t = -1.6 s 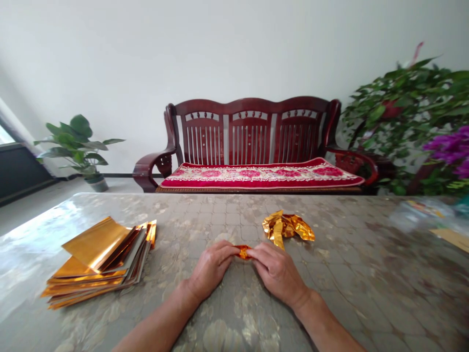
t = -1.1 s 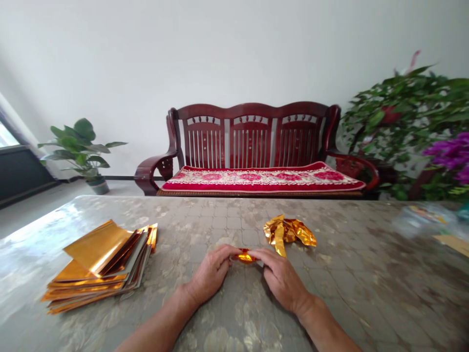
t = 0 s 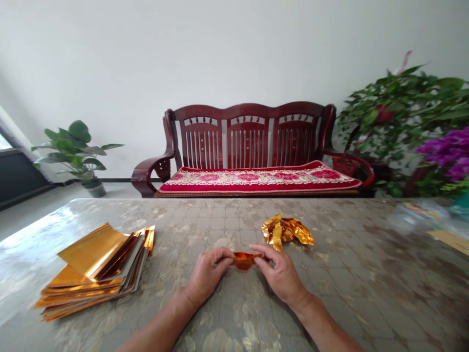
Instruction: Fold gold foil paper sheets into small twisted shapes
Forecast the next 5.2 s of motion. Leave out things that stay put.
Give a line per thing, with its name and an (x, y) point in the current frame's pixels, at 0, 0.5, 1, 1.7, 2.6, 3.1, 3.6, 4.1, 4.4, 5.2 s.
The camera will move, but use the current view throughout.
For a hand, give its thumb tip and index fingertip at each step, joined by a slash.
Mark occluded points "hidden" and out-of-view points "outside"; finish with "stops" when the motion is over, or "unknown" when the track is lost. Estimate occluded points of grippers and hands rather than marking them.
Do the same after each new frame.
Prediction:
left hand: (231, 259)/(234, 262) (232, 258)/(233, 254) (231, 256)/(232, 259) (235, 259)/(236, 264) (229, 262)/(245, 260) (234, 262)/(247, 267) (234, 264)/(241, 268) (238, 265)/(236, 265) (238, 264)/(236, 264) (244, 266)/(240, 266)
right hand: (257, 258)/(249, 247) (258, 258)/(250, 241) (255, 257)/(249, 253) (251, 264)/(249, 264) (251, 263)/(246, 261) (250, 264)/(246, 265) stops

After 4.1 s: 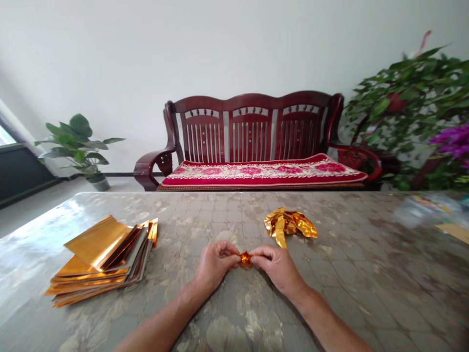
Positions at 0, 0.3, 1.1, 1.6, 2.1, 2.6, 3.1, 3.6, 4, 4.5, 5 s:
left hand: (241, 257)/(238, 256) (241, 256)/(239, 256) (247, 258)/(243, 258) (246, 260)/(244, 261) (245, 256)/(242, 257) (243, 255)/(248, 251) (241, 249)/(242, 249) (241, 251)/(244, 251) (240, 251)/(243, 249) (233, 252)/(239, 249) (232, 251)/(238, 248)
right hand: (252, 257)/(246, 256) (252, 257)/(247, 257) (251, 256)/(247, 259) (249, 258)/(246, 263) (249, 255)/(245, 260) (251, 252)/(249, 238) (250, 250)/(252, 250) (249, 252)/(246, 258) (257, 244)/(253, 242) (258, 245)/(249, 244) (257, 254)/(247, 252)

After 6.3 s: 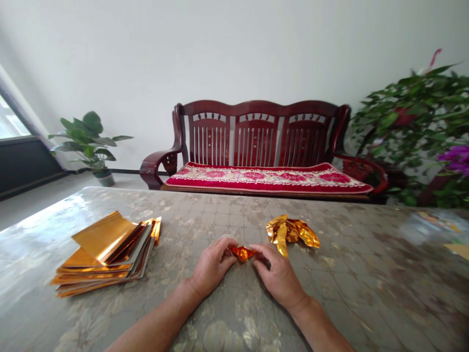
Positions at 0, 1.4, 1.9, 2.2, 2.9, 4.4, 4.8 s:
left hand: (232, 258)/(237, 249) (236, 257)/(241, 261) (237, 257)/(241, 261) (235, 257)/(241, 260) (240, 260)/(245, 262) stops
right hand: (259, 260)/(249, 248) (259, 258)/(247, 257) (254, 260)/(246, 260) (255, 260)/(247, 261) (251, 260)/(243, 261) stops

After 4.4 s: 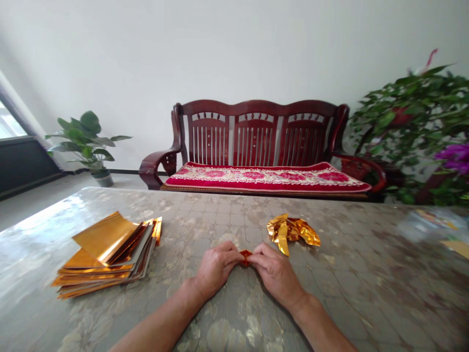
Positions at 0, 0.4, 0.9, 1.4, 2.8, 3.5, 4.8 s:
left hand: (241, 258)/(246, 263) (241, 256)/(248, 260) (238, 257)/(244, 262) (238, 258)/(245, 263) (242, 257)/(243, 254) (239, 255)/(242, 260) (243, 262)/(247, 268)
right hand: (253, 258)/(245, 261) (254, 257)/(244, 259) (253, 256)/(242, 257) (253, 259)/(244, 255) (253, 257)/(245, 250) (257, 255)/(252, 254) (254, 261)/(251, 267)

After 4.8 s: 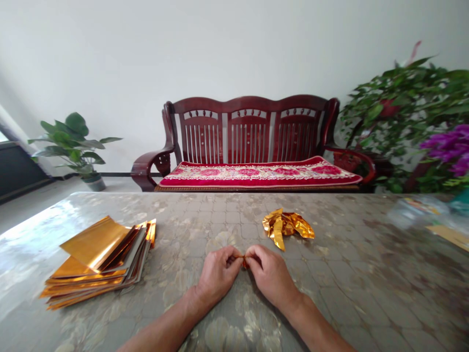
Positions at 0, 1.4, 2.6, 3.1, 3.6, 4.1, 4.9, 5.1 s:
folded gold foil piece: (244, 261) (243, 251) (245, 251) (245, 252) stops
left hand: (239, 259)/(243, 265) (233, 252)/(237, 254) (234, 254)/(244, 254) (234, 252)/(239, 257) (232, 251)/(237, 255) (229, 254)/(240, 246) stops
right hand: (250, 257)/(248, 263) (256, 249)/(251, 250) (254, 253)/(244, 248) (253, 254)/(248, 256) (259, 252)/(248, 252) (258, 251)/(248, 248) (263, 257)/(249, 247) (262, 257)/(249, 252)

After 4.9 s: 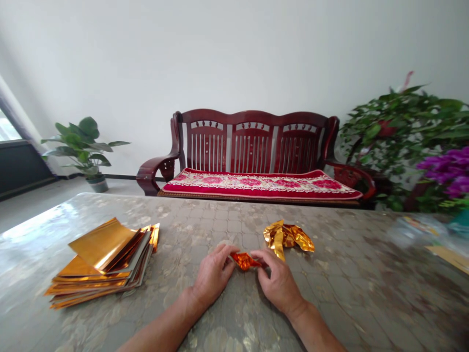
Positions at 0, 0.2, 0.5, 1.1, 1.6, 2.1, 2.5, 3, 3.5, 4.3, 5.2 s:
folded gold foil piece: (245, 261) (243, 260) (241, 259) (265, 233) (276, 226) (324, 238) (318, 240) (316, 241) stops
left hand: (230, 263)/(239, 254) (231, 262)/(240, 255) (233, 260)/(240, 255) (228, 259)/(228, 235) (228, 259)/(231, 239) (229, 259)/(234, 246) (229, 259)/(236, 254) (230, 260)/(236, 255) (231, 260)/(237, 257) (231, 262)/(237, 260) (232, 262)/(237, 263)
right hand: (263, 268)/(250, 256) (263, 268)/(250, 261) (259, 267)/(246, 262) (277, 244)/(269, 242) (288, 236)/(281, 233) (337, 250)/(329, 243) (330, 252)/(323, 242) (327, 253)/(322, 240) (324, 252)/(318, 242) (326, 252)/(318, 242) (323, 249)/(319, 241)

